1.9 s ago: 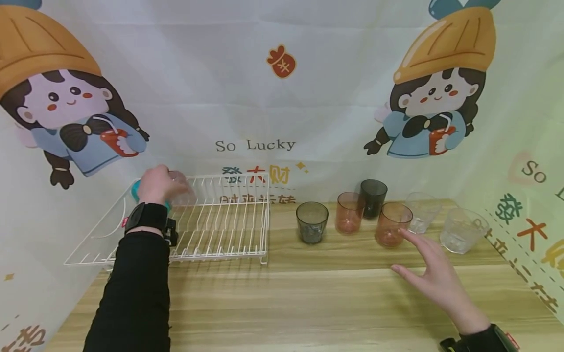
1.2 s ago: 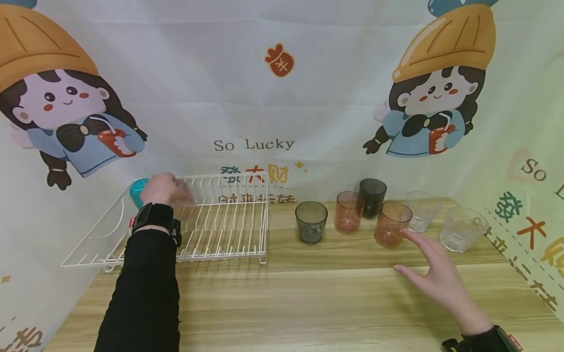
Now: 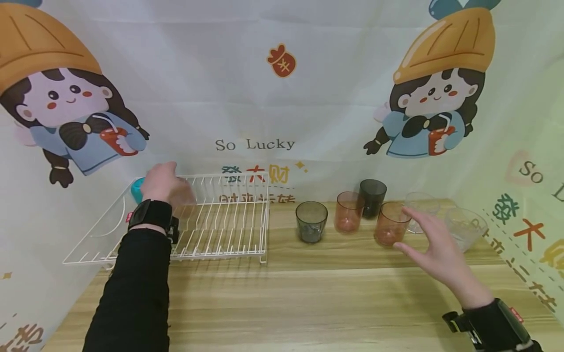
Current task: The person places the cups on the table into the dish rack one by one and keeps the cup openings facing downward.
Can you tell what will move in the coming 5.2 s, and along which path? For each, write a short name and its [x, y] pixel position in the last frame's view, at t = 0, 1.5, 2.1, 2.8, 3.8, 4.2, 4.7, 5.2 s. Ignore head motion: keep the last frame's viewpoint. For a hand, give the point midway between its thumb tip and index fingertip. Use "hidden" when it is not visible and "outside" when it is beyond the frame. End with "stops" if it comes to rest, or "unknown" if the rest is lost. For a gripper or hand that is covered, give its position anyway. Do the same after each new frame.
pink translucent cup: [392, 224] [392, 224] [392, 224] [392, 224] [390, 224] [391, 224] [388, 228] [380, 230]
left hand: [182, 175] [199, 168] [207, 180] [216, 195] [227, 215] [234, 221] [245, 223] [253, 224]
right hand: [384, 223] [383, 213] [381, 214] [375, 215] [371, 220] [376, 224] [377, 231] [370, 231]

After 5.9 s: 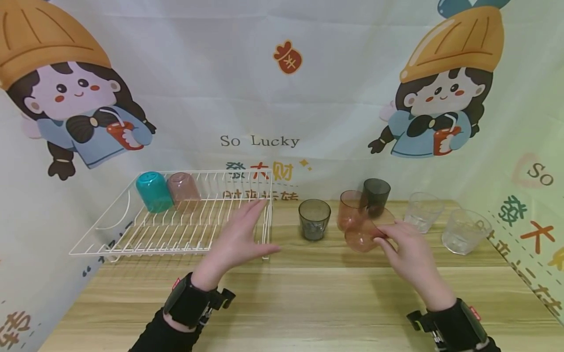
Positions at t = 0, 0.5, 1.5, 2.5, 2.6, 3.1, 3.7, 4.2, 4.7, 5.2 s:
pink translucent cup: [369, 229] [358, 221] [341, 209] [327, 212] [326, 212] [320, 214] [317, 214] [312, 213] [309, 213] [300, 213]
left hand: [267, 219] [274, 214] [287, 211] [299, 213] [300, 214] [302, 216] [300, 213] [295, 212] [292, 210] [283, 210]
right hand: [361, 232] [355, 227] [342, 219] [329, 220] [328, 221] [327, 221] [325, 222] [324, 223] [326, 223] [333, 225]

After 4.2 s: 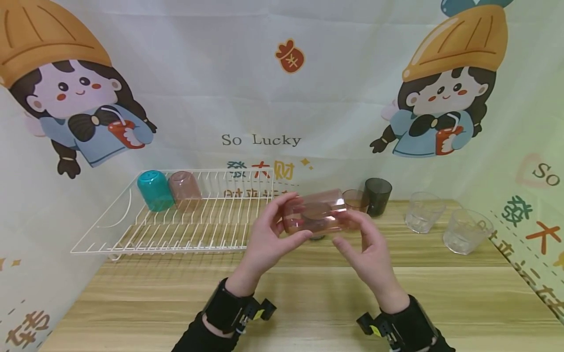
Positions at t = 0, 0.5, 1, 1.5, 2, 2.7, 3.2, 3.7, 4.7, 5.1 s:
pink translucent cup: [314, 213] [311, 212] [302, 213] [291, 211] [280, 206] [265, 192] [248, 179] [239, 171] [225, 175] [216, 178]
left hand: [296, 211] [293, 210] [285, 210] [275, 208] [265, 204] [250, 188] [238, 173] [230, 163] [222, 168] [218, 172]
right hand: [325, 222] [327, 223] [335, 225] [340, 230] [346, 235] [352, 243] [355, 250] [361, 252] [371, 252] [377, 249]

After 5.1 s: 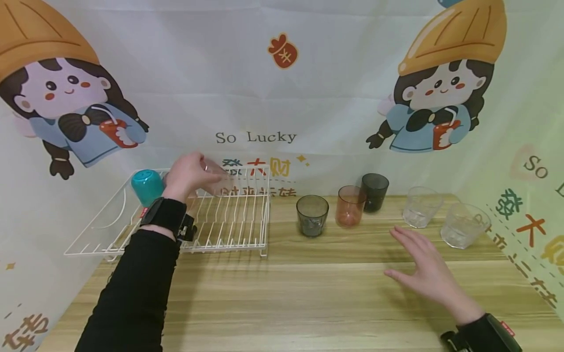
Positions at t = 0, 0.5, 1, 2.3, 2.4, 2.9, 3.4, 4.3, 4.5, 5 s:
left hand: [213, 171] [214, 184] [212, 182] [217, 178] [218, 180] [219, 178] [218, 171] [219, 166] [221, 168] [224, 172]
right hand: [373, 246] [377, 244] [382, 244] [385, 243] [386, 242] [390, 233] [395, 229] [413, 221] [417, 220] [428, 216]

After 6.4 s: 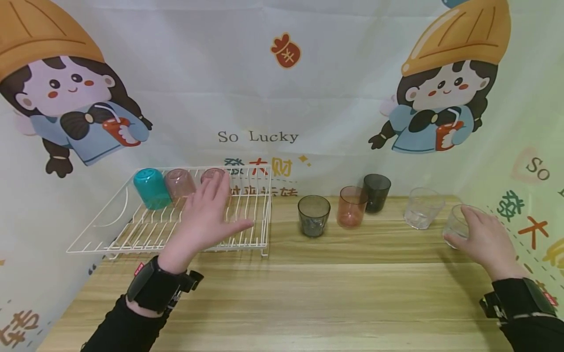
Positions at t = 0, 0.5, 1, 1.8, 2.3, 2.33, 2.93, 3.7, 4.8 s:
clear faceted glass: [462, 226] [464, 225] [464, 227] [452, 231] [431, 226] [429, 225] [399, 219] [360, 210] [335, 190]
right hand: [434, 217] [430, 220] [436, 222] [429, 230] [412, 227] [411, 227] [386, 223] [354, 215] [336, 200]

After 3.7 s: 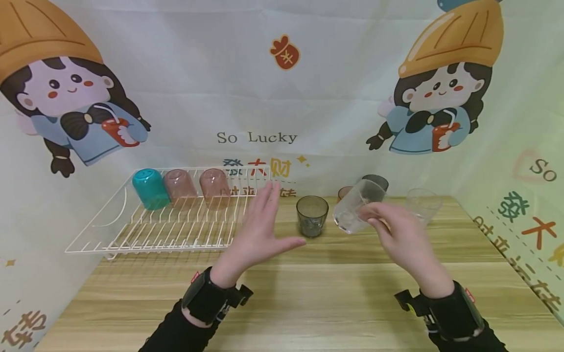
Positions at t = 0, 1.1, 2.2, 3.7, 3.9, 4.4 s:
clear faceted glass: [359, 206] [334, 186] [326, 190] [317, 194] [314, 195] [303, 194]
left hand: [285, 207] [292, 195] [302, 191] [294, 194] [291, 194] [282, 193]
right hand: [353, 214] [335, 199] [333, 200] [335, 205] [339, 206] [342, 210]

